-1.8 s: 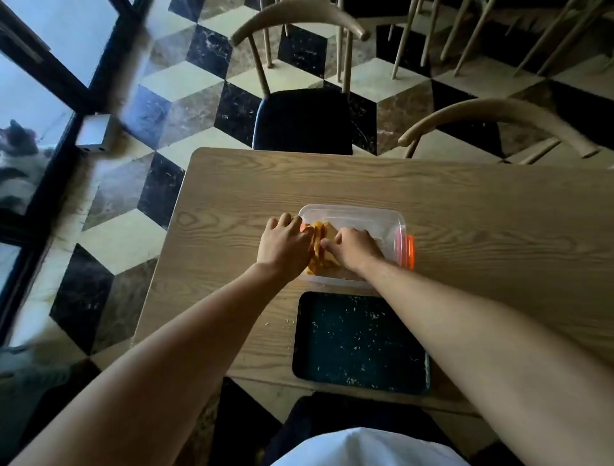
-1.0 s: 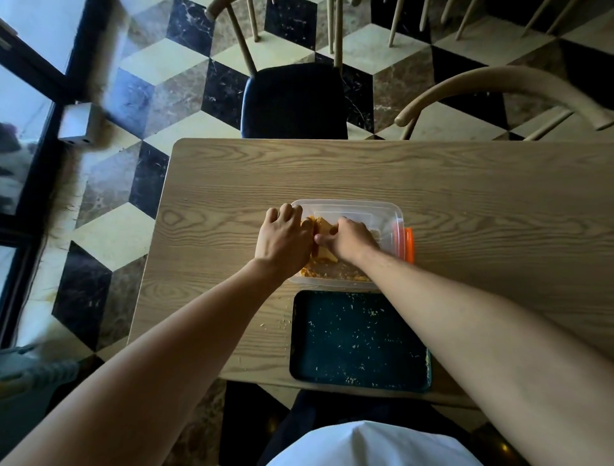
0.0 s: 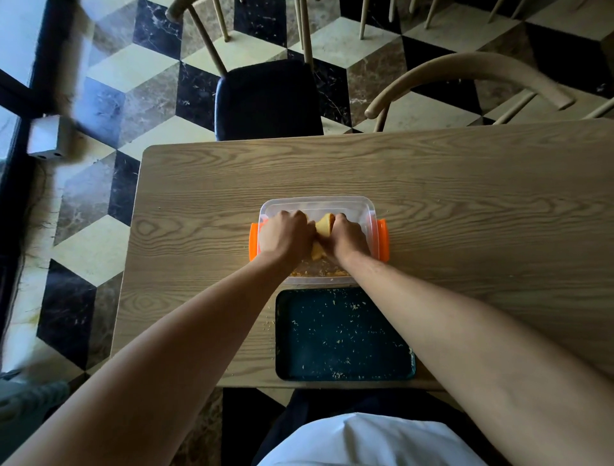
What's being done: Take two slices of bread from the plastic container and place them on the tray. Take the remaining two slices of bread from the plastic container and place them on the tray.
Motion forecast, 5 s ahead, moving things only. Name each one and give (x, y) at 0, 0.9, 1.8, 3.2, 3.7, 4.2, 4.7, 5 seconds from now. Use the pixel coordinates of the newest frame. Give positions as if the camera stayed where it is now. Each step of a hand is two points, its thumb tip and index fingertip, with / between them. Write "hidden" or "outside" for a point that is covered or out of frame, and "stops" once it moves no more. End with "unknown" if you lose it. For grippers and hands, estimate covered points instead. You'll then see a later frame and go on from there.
slice of bread: (324, 232) (339, 230) (379, 312) stops
slice of bread: (315, 240) (281, 240) (306, 320) (304, 307) stops
slice of bread: hidden (280, 282) (280, 282) (282, 244) (294, 233) (316, 240) (317, 237) (326, 245)
slice of bread: hidden hidden (274, 245) (268, 238) (277, 236) (293, 237) (307, 239) (295, 236)
left hand: (306, 223)/(296, 234) (267, 241)/(265, 249) (294, 317)/(297, 317) (288, 256)/(292, 248) (297, 259)/(292, 246) (294, 257)/(295, 229) (289, 246)/(294, 226) (284, 241)/(284, 218)
right hand: (311, 233)/(332, 227) (350, 243)/(355, 229) (391, 324)/(404, 303) (274, 238)/(289, 240) (287, 238)/(296, 237) (307, 239)/(310, 239) (314, 244)/(319, 237) (334, 249)/(341, 238)

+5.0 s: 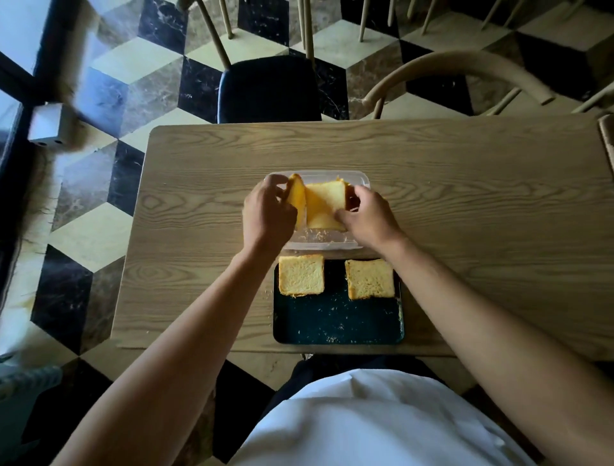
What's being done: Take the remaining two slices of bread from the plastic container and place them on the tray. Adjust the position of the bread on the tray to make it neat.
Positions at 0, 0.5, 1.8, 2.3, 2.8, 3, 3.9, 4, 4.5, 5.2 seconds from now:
slice of bread: (325, 205) (380, 304) (371, 318) stops
slice of bread: (296, 202) (299, 305) (303, 319) (303, 319) (303, 319) (303, 319) (303, 319) (303, 319) (303, 319) (296, 319)
left hand: (286, 204)/(287, 183) (286, 316)/(277, 295) (283, 306)/(281, 298) (286, 289)/(280, 275) (290, 290)/(288, 295) (289, 291)/(287, 297) (282, 304)/(290, 278) (281, 304)/(289, 279) (285, 311)/(274, 291) (280, 330)/(283, 299)
right hand: (332, 212)/(339, 204) (392, 312)/(389, 298) (341, 292)/(342, 281) (317, 272)/(325, 258) (316, 276)/(325, 263) (314, 276)/(324, 266) (311, 279)/(323, 268) (310, 278)/(323, 267) (327, 300)/(336, 292) (313, 317)/(322, 307)

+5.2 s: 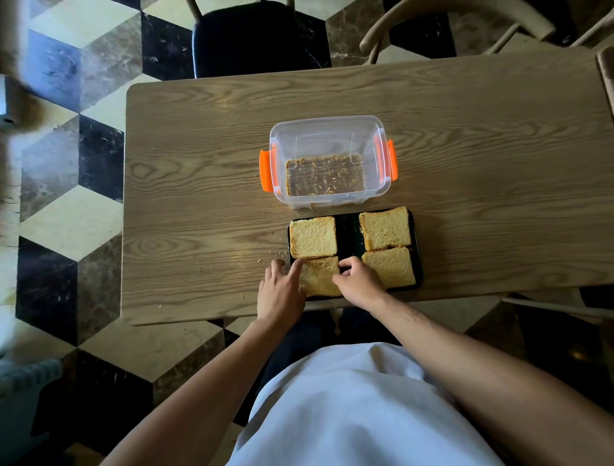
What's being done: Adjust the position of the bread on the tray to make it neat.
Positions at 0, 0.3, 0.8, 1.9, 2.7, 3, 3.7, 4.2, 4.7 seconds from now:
left hand: (300, 290)/(299, 260) (329, 272)/(328, 248) (370, 245)/(361, 220) (382, 245)/(370, 230) (374, 277)/(369, 277) (381, 276)/(375, 274) (383, 278)/(369, 260) (338, 272)/(343, 246) (339, 273)/(337, 248)
right hand: (333, 274)/(340, 264) (362, 263)/(363, 257) (394, 233)/(409, 208) (394, 235)/(405, 221) (410, 273)/(413, 262) (410, 276)/(414, 263) (414, 273)/(417, 260) (376, 263)/(368, 237) (379, 268)/(369, 241)

